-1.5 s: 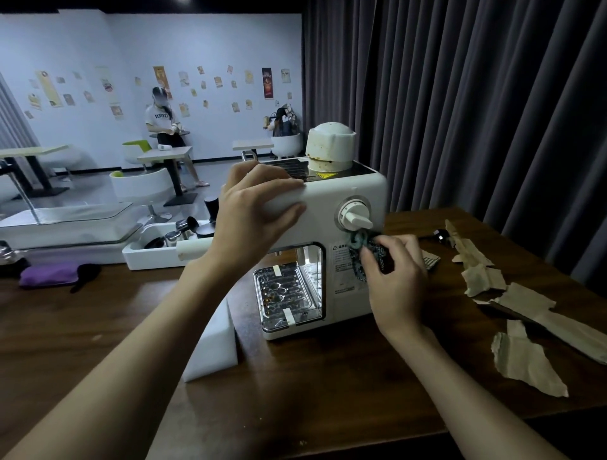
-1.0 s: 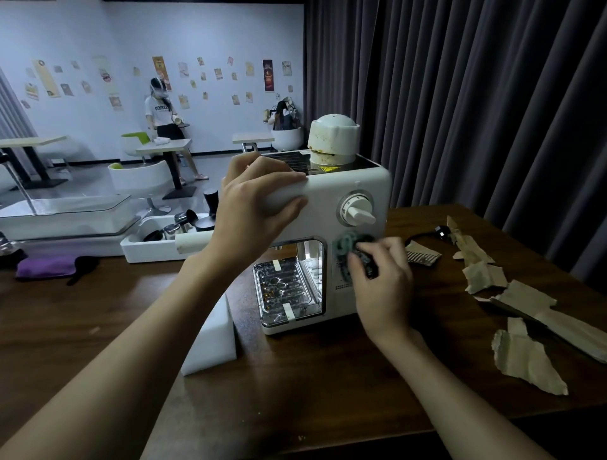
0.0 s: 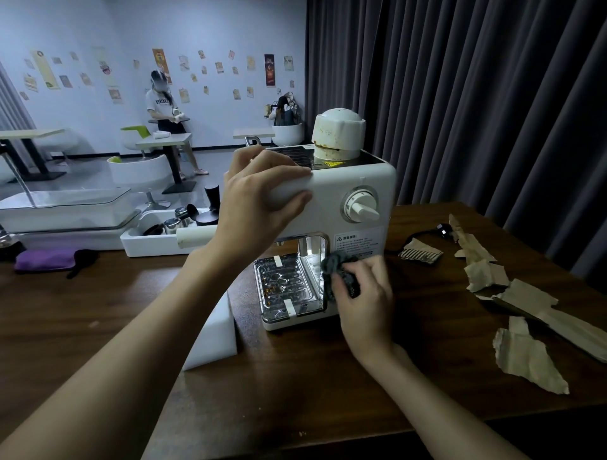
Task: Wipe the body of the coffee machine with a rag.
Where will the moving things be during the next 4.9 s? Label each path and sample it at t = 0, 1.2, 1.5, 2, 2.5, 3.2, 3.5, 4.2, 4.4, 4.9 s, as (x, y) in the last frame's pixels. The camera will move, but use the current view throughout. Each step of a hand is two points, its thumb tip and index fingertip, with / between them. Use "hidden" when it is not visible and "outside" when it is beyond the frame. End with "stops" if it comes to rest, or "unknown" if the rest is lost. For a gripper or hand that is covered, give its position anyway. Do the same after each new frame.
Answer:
green knitted rag: (340, 272) (355, 287) (351, 295) (335, 308) (345, 308) (274, 325) (264, 330) (363, 305) (366, 303) (372, 288)
left hand: (308, 192)/(306, 172) (301, 205)/(299, 174) (297, 210)/(300, 175) (296, 215)/(297, 175) (294, 218)/(294, 174) stops
right hand: (338, 273)/(345, 270) (353, 288)/(359, 285) (351, 295)/(355, 289) (337, 310)/(340, 307) (347, 317)/(348, 308) (277, 329)/(279, 321) (270, 330)/(271, 323) (362, 311)/(372, 293) (367, 306)/(380, 290) (370, 291)/(381, 275)

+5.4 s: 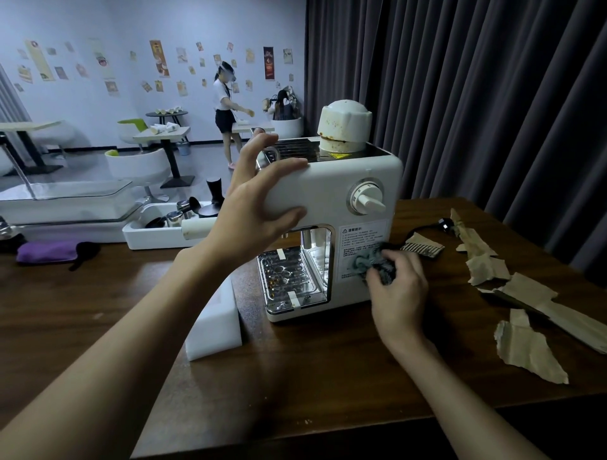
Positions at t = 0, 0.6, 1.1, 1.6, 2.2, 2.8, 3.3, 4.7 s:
green knitted rag: (376, 263) (382, 245) (388, 226) (404, 205) (354, 170) (318, 184) (284, 194) (393, 177)
left hand: (303, 212)/(305, 168) (304, 211)/(305, 168) (303, 211)/(304, 168) (302, 211)/(303, 168) (304, 211)/(304, 167) (255, 213)/(262, 162) (238, 182)/(262, 170) (287, 143)/(263, 152)
right hand: (372, 268)/(382, 250) (379, 249)/(389, 233) (385, 230)/(398, 211) (401, 211)/(409, 186) (361, 181)/(358, 151) (336, 200)/(326, 171) (303, 211)/(288, 186) (393, 190)/(397, 156)

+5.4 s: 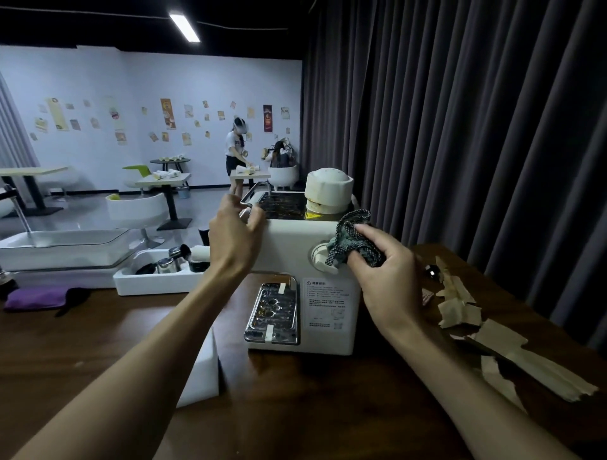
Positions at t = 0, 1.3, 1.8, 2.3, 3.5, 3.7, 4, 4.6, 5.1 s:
green knitted rag: (352, 240) (380, 217) (371, 222) (343, 245) (311, 248) (314, 247) (304, 251) (265, 254) (335, 247)
white coffee machine: (307, 270) (319, 266) (320, 268) (304, 278) (296, 278) stops
left hand: (256, 202)/(250, 209) (370, 240)/(327, 219) (345, 247)/(315, 224) (287, 260)/(278, 227) (256, 239)/(265, 218) (260, 240)/(265, 219) (247, 231)/(264, 218) (237, 225)/(264, 217) (249, 229)/(264, 218)
right hand: (351, 250)/(356, 219) (380, 224)/(372, 201) (371, 231)/(365, 205) (341, 255)/(337, 223) (308, 261)/(320, 245) (307, 261)/(319, 245) (303, 254)/(321, 234) (263, 258)/(275, 243) (331, 246)/(347, 235)

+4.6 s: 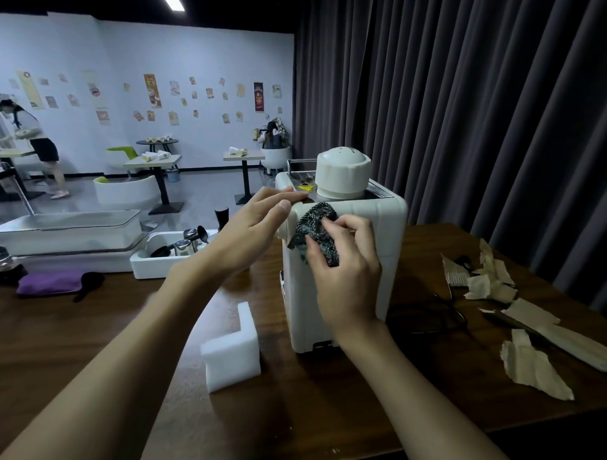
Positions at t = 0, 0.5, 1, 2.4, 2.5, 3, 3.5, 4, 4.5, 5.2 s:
green knitted rag: (316, 231) (386, 223) (334, 237) (380, 253) (353, 259) (336, 269) (352, 277) (371, 280) (314, 302) (360, 315)
left hand: (288, 201)/(310, 193) (300, 205)/(310, 194) (299, 208)/(311, 196) (299, 212)/(311, 196) stops
right hand: (315, 236)/(326, 220) (383, 223)/(399, 211) (334, 238)/(346, 225) (375, 250)/(389, 246) (349, 255)/(363, 250) (332, 266)/(346, 256) (348, 272)/(360, 270) (366, 277)/(382, 269) (310, 301)/(323, 296) (359, 311)/(369, 310)

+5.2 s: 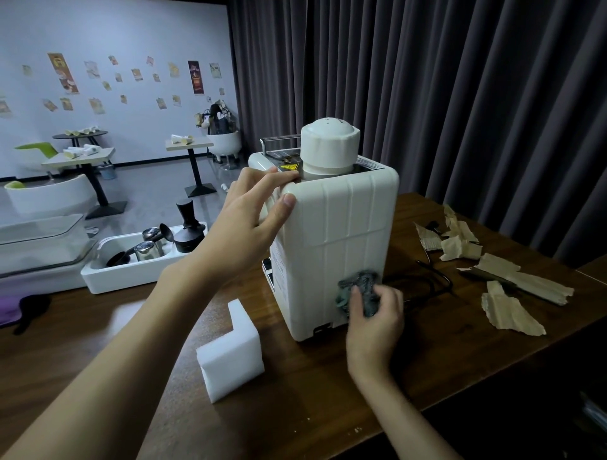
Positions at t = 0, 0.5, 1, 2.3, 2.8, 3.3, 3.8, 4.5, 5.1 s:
green knitted rag: (358, 292) (351, 303) (326, 325) (368, 330) (371, 329) (391, 333) (382, 327) (369, 301) (385, 295)
left hand: (291, 195)/(299, 174) (293, 195)/(300, 175) (292, 194)/(301, 173) (358, 326)/(355, 321) (340, 319)/(346, 323) (366, 316)/(355, 311) (365, 316)/(367, 311) (358, 297)/(340, 285) (318, 253)/(316, 223)
right hand: (357, 289)/(366, 286) (353, 297)/(361, 291) (328, 320)/(336, 317) (373, 336)/(371, 318) (393, 308)/(381, 310) (401, 296)/(386, 299) (421, 304)/(404, 284) (393, 302)/(377, 282) (387, 294)/(398, 270)

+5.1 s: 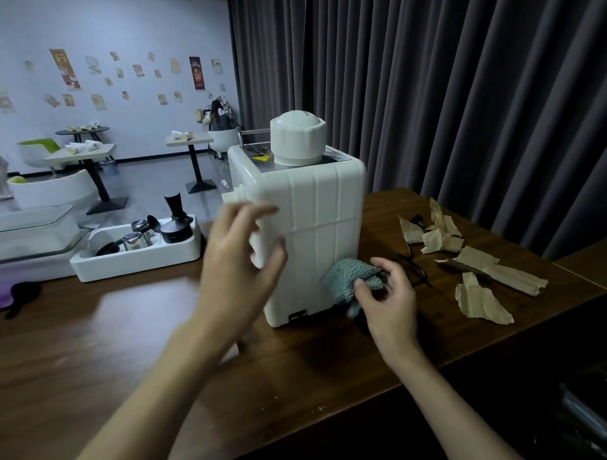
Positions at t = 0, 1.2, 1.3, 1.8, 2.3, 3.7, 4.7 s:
green knitted rag: (354, 283) (304, 307) (327, 296) (316, 286) (353, 274) (314, 266) (296, 246)
left hand: (281, 239)/(279, 211) (264, 237)/(266, 166) (264, 237)/(266, 166) (263, 237)/(266, 166) (262, 238)/(265, 165) (263, 238)/(266, 166) (241, 229)/(266, 166)
right hand: (356, 281)/(367, 259) (305, 308)/(313, 294) (328, 296)/(337, 284) (314, 284)/(327, 273) (350, 271)/(363, 258) (310, 268)/(324, 254) (294, 253)/(305, 229)

